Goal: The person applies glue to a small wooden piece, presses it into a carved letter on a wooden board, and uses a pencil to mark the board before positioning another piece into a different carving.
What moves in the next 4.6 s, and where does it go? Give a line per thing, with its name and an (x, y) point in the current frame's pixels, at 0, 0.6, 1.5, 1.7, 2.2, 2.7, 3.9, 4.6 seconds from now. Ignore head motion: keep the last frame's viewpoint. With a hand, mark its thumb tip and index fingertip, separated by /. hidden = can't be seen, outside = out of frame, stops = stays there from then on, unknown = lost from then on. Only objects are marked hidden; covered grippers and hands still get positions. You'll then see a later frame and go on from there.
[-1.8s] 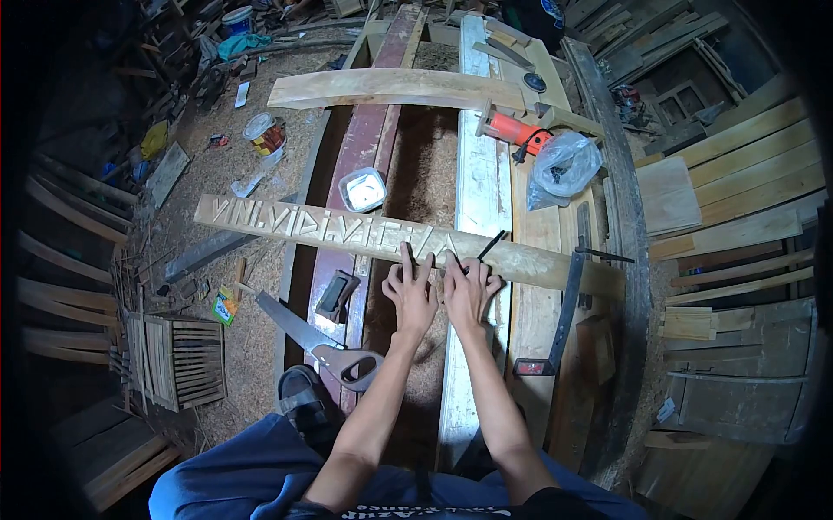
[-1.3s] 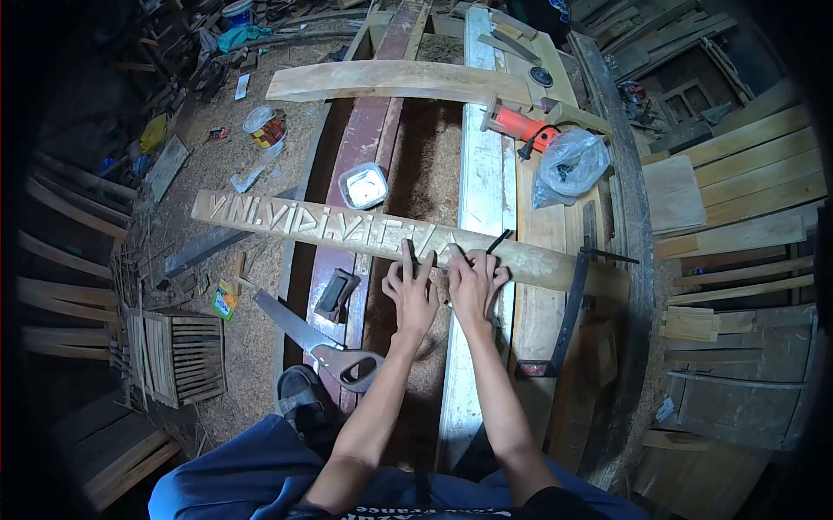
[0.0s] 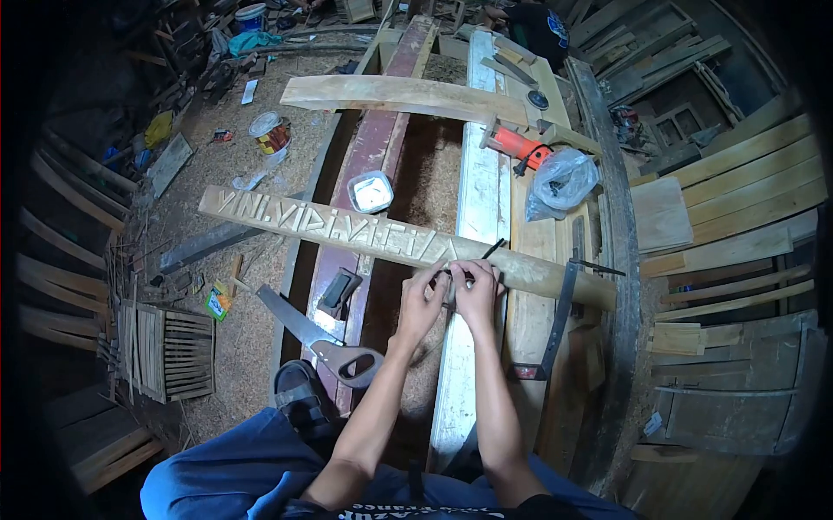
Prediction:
thin wooden glue applicator stick: hidden (460, 309) (457, 310) (458, 311) (494, 272) (544, 268) (548, 301) (551, 309)
small wooden letter piece: (444, 270) (453, 292) (430, 296) (430, 293) (436, 267) (436, 254) (478, 297) (483, 306)
left hand: (442, 276)/(439, 255) (452, 297)/(455, 287) (424, 295)/(426, 281) (425, 294)/(427, 281) (434, 273)/(435, 256) (437, 262)/(434, 233) (481, 314)/(476, 257) (483, 331)/(479, 289)
right hand: (456, 264)/(456, 261) (457, 293)/(457, 288) (464, 313)/(464, 310) (466, 312)/(465, 311) (491, 269)/(493, 264) (553, 271)/(545, 258) (577, 311)/(562, 290) (583, 321)/(565, 298)

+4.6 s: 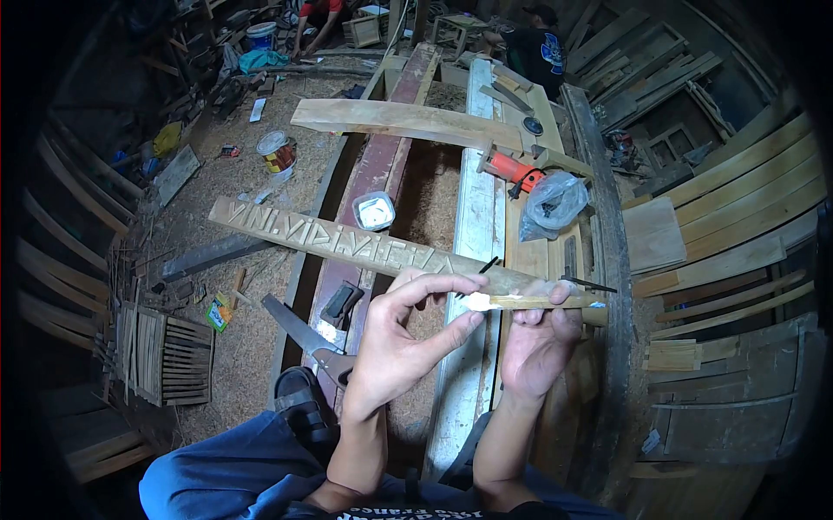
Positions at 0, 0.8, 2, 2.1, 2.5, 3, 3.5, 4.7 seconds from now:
thin wooden glue applicator stick: (534, 302) (539, 306) (549, 314) (548, 314) (564, 316) (550, 319) (553, 320) (561, 319)
small wooden letter piece: (474, 299) (472, 297) (486, 322) (488, 326) stops
left hand: (474, 321)/(471, 284) (472, 320)/(466, 285) (475, 336)/(486, 306) (475, 339)/(486, 309) (480, 339)/(489, 307) stops
right hand: (562, 311)/(547, 293) (568, 321)/(559, 305) (570, 309)/(561, 311) (570, 306)/(561, 311) (589, 310)/(574, 313) (576, 313)/(564, 319) (575, 315)/(565, 325) (582, 316)/(569, 319)

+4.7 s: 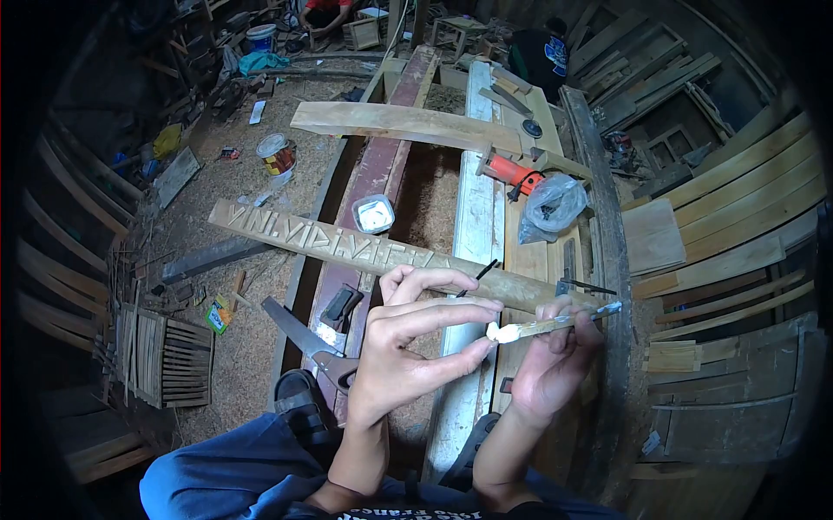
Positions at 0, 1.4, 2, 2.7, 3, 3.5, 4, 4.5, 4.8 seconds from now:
thin wooden glue applicator stick: (560, 322) (556, 322) (561, 317) (566, 302) (523, 276) (474, 313) (455, 330) (461, 329) hidden
small wooden letter piece: (492, 331) (492, 331) (489, 329) (458, 306) (440, 280) (440, 271) (439, 276) (448, 269) (470, 284)
left hand: (482, 346)/(485, 315) (486, 340)/(491, 314) (479, 340)/(482, 312) (456, 318)/(456, 290) (435, 292)/(435, 264) (438, 279)/(434, 261) (438, 283)/(434, 269) (447, 279)/(438, 258) (466, 301)/(459, 269)
right hand: (581, 319)/(568, 322) (583, 318)/(565, 327) (589, 312)/(572, 312) (590, 308)/(580, 298) (528, 276)/(527, 269) (472, 307)/(472, 305) (464, 331)/(463, 327) (467, 277)/(470, 266) (468, 298)/(479, 268)

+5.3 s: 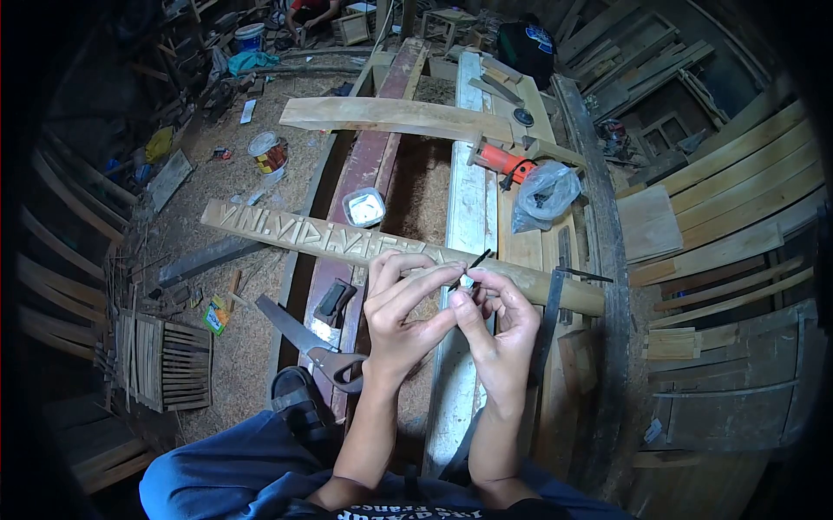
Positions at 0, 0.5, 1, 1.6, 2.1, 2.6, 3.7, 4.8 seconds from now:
small wooden letter piece: (465, 279) (468, 282) (472, 276) (463, 277) (455, 268) (451, 262) (432, 272) (431, 268)
left hand: (460, 298)/(455, 265) (461, 296)/(456, 266) (456, 286)/(460, 263) (448, 281)/(448, 268) (446, 277)/(442, 261) (436, 269)/(436, 258) (424, 271)/(420, 261) (428, 273)/(424, 259)
right hand: (452, 294)/(463, 271) (454, 289)/(466, 273) (463, 285)/(470, 268) (458, 286)/(468, 267) (458, 282)/(465, 267) (456, 272)/(465, 258) (445, 268)/(449, 264) (439, 266)/(444, 263)

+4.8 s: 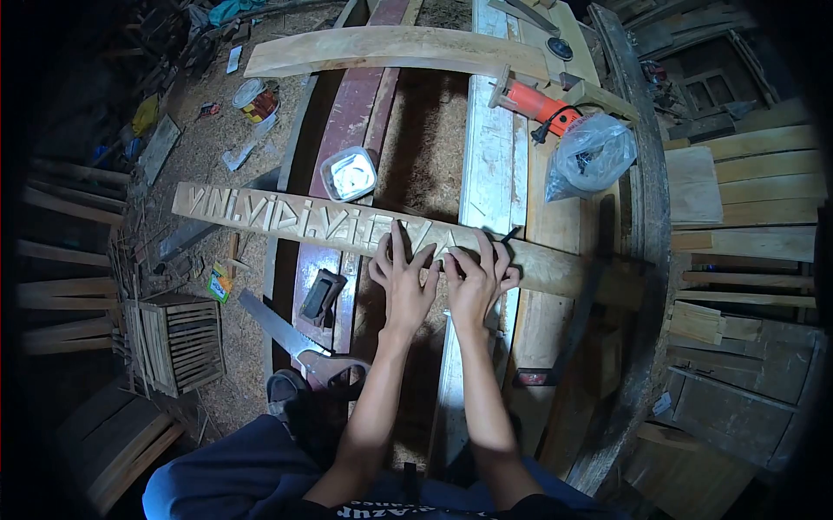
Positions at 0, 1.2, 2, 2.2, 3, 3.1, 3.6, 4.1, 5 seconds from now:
right hand: (449, 255)/(455, 251) (448, 263)/(450, 253) (446, 266)/(450, 255) (446, 266)/(448, 253) (444, 268)/(448, 251) (448, 267)/(451, 249) (443, 269)/(449, 250) (441, 271)/(447, 248) (451, 276)/(456, 254)

